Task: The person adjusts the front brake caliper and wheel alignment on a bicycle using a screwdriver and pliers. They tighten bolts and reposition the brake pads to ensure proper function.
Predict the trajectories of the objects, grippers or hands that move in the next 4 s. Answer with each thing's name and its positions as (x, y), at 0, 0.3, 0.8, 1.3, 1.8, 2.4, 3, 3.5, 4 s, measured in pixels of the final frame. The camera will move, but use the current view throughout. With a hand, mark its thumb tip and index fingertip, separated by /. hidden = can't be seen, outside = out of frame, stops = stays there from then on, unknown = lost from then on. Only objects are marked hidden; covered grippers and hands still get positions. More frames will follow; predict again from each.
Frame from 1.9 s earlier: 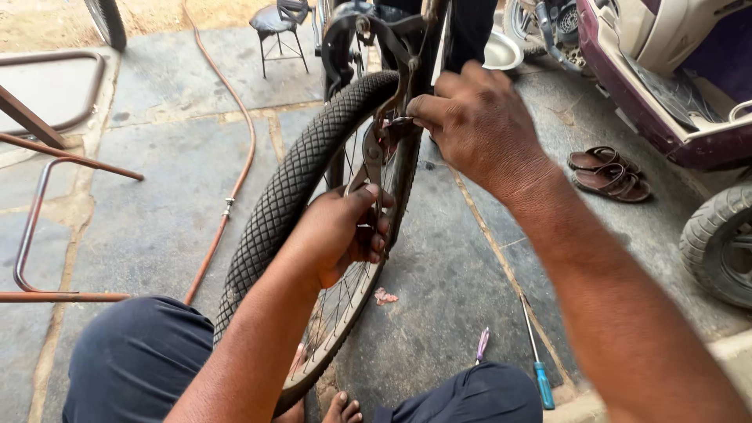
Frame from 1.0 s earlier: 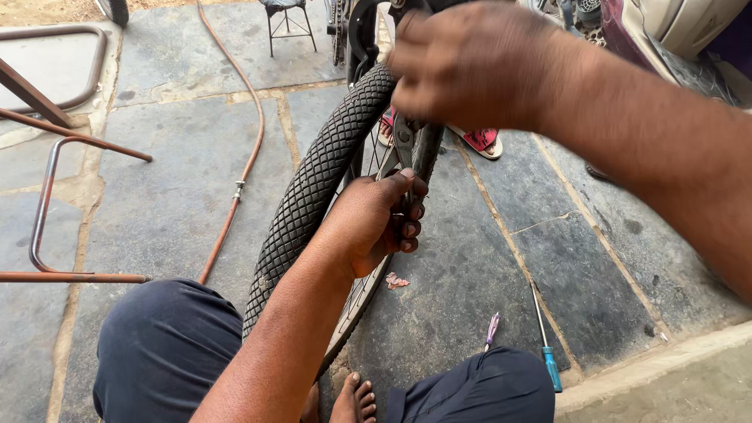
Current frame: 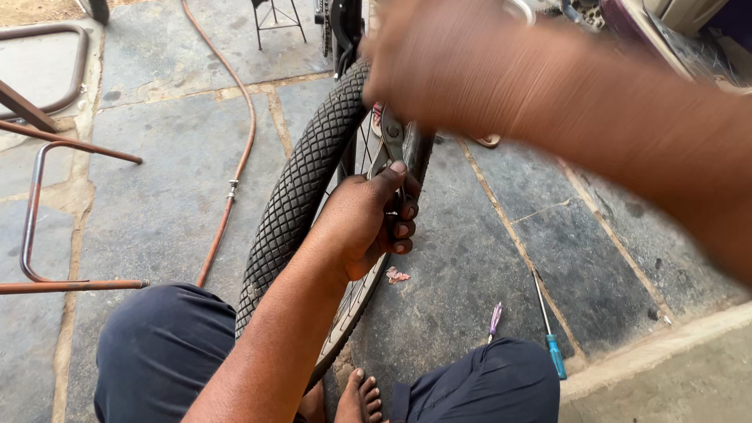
metal slip-joint pliers: (390, 150) (390, 150) (388, 148) (385, 151) (385, 151) (386, 148) (382, 175) (379, 164) (377, 153)
small steel spanner: hidden hidden hidden (402, 83) (396, 87) hidden hidden hidden (437, 90)
left hand: (400, 168)/(412, 194) (400, 169)/(411, 195) (395, 171)/(408, 193) (392, 172)/(406, 193) (392, 171)/(406, 194) (394, 168)/(404, 193) (394, 165)/(401, 191) (391, 179)/(391, 196) (384, 173)/(395, 192)
right hand: (419, 111)/(420, 96) (415, 84)/(419, 80) (434, 60)/(426, 65) (414, 45)/(405, 58) (393, 71)/(394, 63) (395, 86)/(396, 79) (378, 131)/(390, 103) (380, 154)/(387, 135) (447, 95)/(433, 77)

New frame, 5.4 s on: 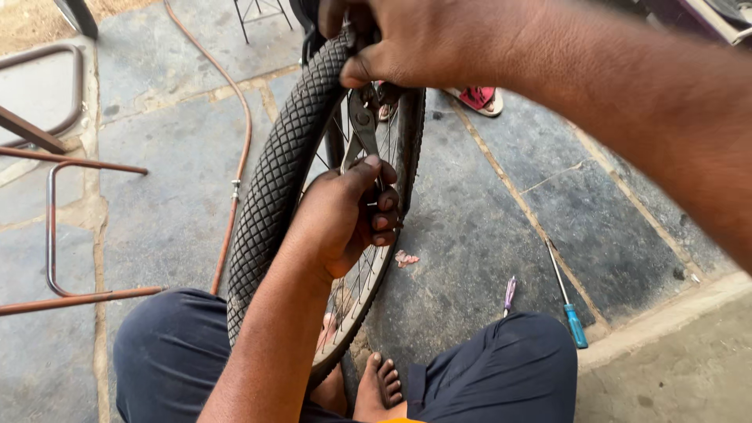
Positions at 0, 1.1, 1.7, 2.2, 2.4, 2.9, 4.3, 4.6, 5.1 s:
small steel spanner: (362, 65) (407, 46) (386, 49) (408, 26) (403, 49) (375, 58) (396, 57) (393, 57) (386, 62)
right hand: (336, 81)/(327, 44) (404, 2)/(402, 12) (368, 30)/(376, 36) (392, 26)/(390, 22) (400, 13)/(399, 21) (361, 48)/(371, 36) (400, 24)/(396, 35) (396, 22)/(392, 32) (357, 70)/(370, 49)

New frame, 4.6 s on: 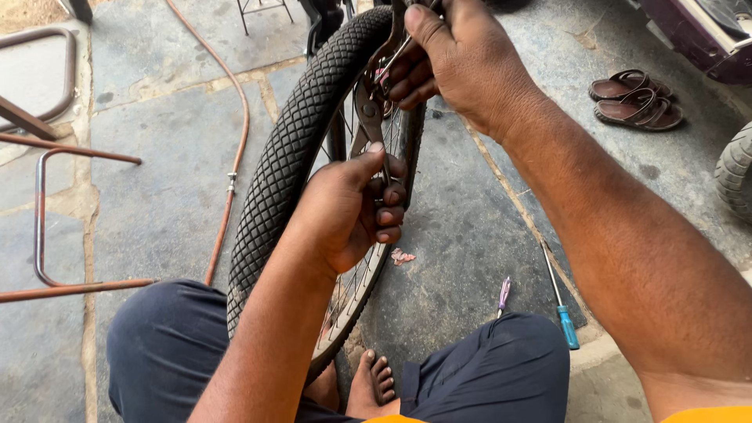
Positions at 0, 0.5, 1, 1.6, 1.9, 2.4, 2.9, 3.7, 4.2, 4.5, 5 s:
small steel spanner: (405, 43) (403, 44) (413, 43) (408, 54) (408, 53) (410, 57) (409, 57) (410, 58) (415, 62) (460, 109) (441, 103)
left hand: (378, 148)/(399, 172) (381, 146)/(398, 174) (382, 158)/(405, 169) (388, 171)/(400, 156) (388, 178)/(397, 157) (387, 182)/(387, 163) (384, 176)/(379, 157) (378, 160)/(396, 171) stops
right hand: (412, 6)/(406, 17) (372, 52)/(387, 30) (421, 2)/(413, 14) (425, 13)/(405, 20) (423, 19)/(409, 23) (430, 20)/(412, 28) (428, 18)/(411, 27) (425, 32)/(415, 30) (415, 56)/(407, 54) (433, 89)/(434, 86) (376, 93)/(376, 77)

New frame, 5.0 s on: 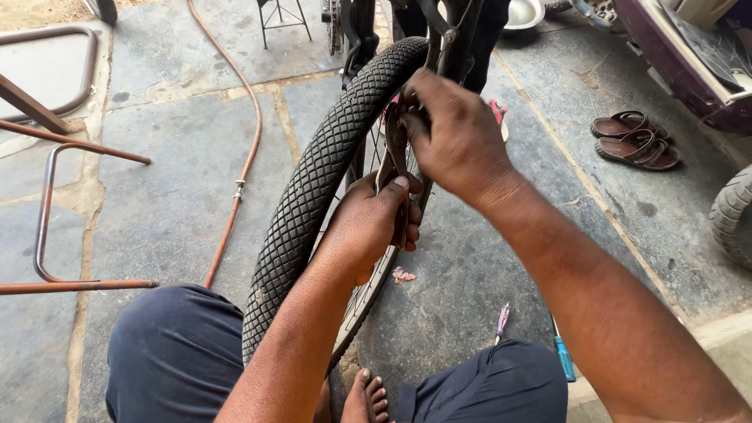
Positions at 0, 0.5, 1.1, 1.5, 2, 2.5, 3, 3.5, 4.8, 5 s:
metal slip-joint pliers: (394, 159) (394, 160) (403, 283) (406, 338) stops
small steel spanner: (468, 128) (450, 121) hidden hidden hidden hidden hidden hidden hidden hidden
small brake pad: (396, 108) (396, 108) (396, 110) (406, 101) (428, 104) (424, 101) (419, 98) hidden (411, 101) (405, 101)
bicycle front wheel with black knobby tyre: (338, 211) (338, 211) (346, 227) (350, 224) (360, 226) (356, 223) (351, 224) (345, 223) (344, 225) (346, 230)
left hand: (402, 181)/(416, 193) (407, 187)/(413, 194) (427, 238)/(402, 209) (406, 141)/(405, 102) (420, 148)/(424, 108) (414, 148)/(422, 112) (421, 146)/(412, 94) (410, 149)/(411, 92) (411, 129)/(410, 97) (409, 124)/(403, 97)
right hand: (404, 113)/(406, 99) (416, 108)/(407, 93) (397, 97)/(404, 93) (414, 100)/(422, 80) (438, 99)/(442, 87) (428, 69)/(421, 87) (413, 93)/(421, 89) (405, 67)/(406, 84) (398, 83)/(404, 70) (389, 93)/(394, 75)

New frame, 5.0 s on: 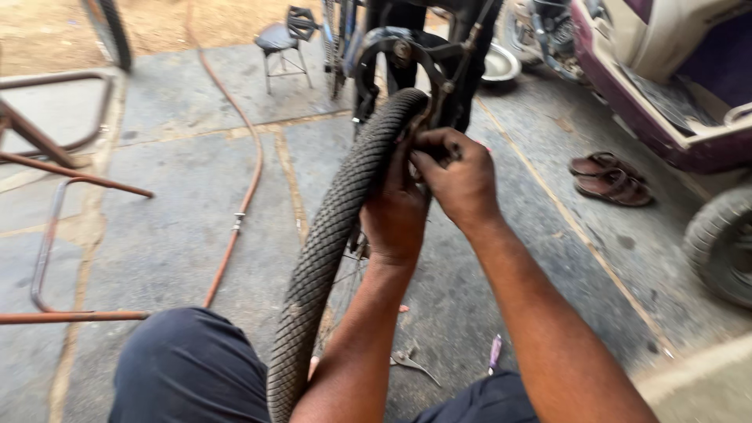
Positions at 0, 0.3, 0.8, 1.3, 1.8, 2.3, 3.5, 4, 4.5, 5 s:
small brake pad: (407, 140) (394, 146) (392, 142) (392, 144) (427, 228) hidden (396, 234) (409, 299) hidden hidden
bicycle front wheel with black knobby tyre: (345, 258) (338, 260) (330, 261) (322, 263) (319, 246) stops
left hand: (409, 159)/(404, 137) (395, 165)/(393, 143) (390, 162)/(387, 143) (392, 166)/(387, 145) (428, 219)/(423, 209) (364, 406)/(364, 407) (403, 235)/(396, 230) (410, 304)/(407, 301) (438, 304)/(421, 310) (416, 299)/(412, 291)
right hand: (393, 133)/(398, 119) (382, 140)/(389, 122) (355, 124)/(368, 104) (375, 114)/(382, 96) (450, 159)/(438, 160) outside (484, 320)/(491, 309) (426, 291)/(413, 292) (367, 276)/(360, 286) (391, 314)/(395, 317)

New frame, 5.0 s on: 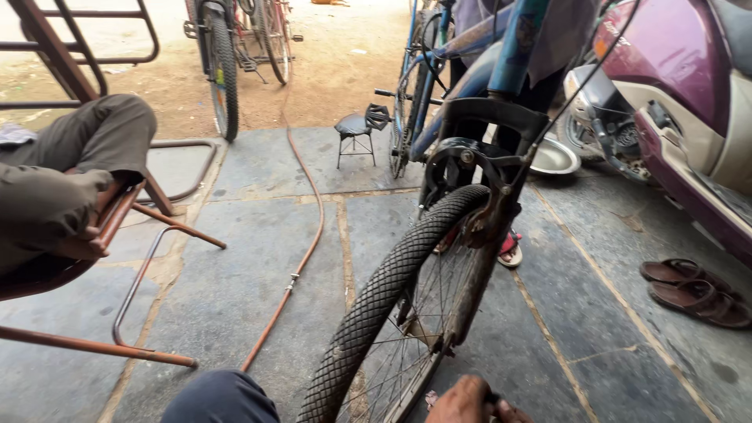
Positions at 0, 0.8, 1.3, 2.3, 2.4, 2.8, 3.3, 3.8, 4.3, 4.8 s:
small brake pad: hidden (458, 244) (475, 234) (468, 237) (469, 238) (469, 238) (470, 237) (470, 234) (470, 239) (473, 233)
left hand: (494, 392)/(489, 382) (459, 254)/(452, 244) (461, 250)/(465, 227) stops
right hand: (462, 404)/(465, 408) outside (491, 379)/(486, 370) (475, 243)/(479, 235) (481, 242)/(482, 232) (476, 246)/(478, 239) (473, 247)/(477, 239) (490, 250)/(486, 241) (488, 259)/(485, 248) (476, 238)/(482, 252)

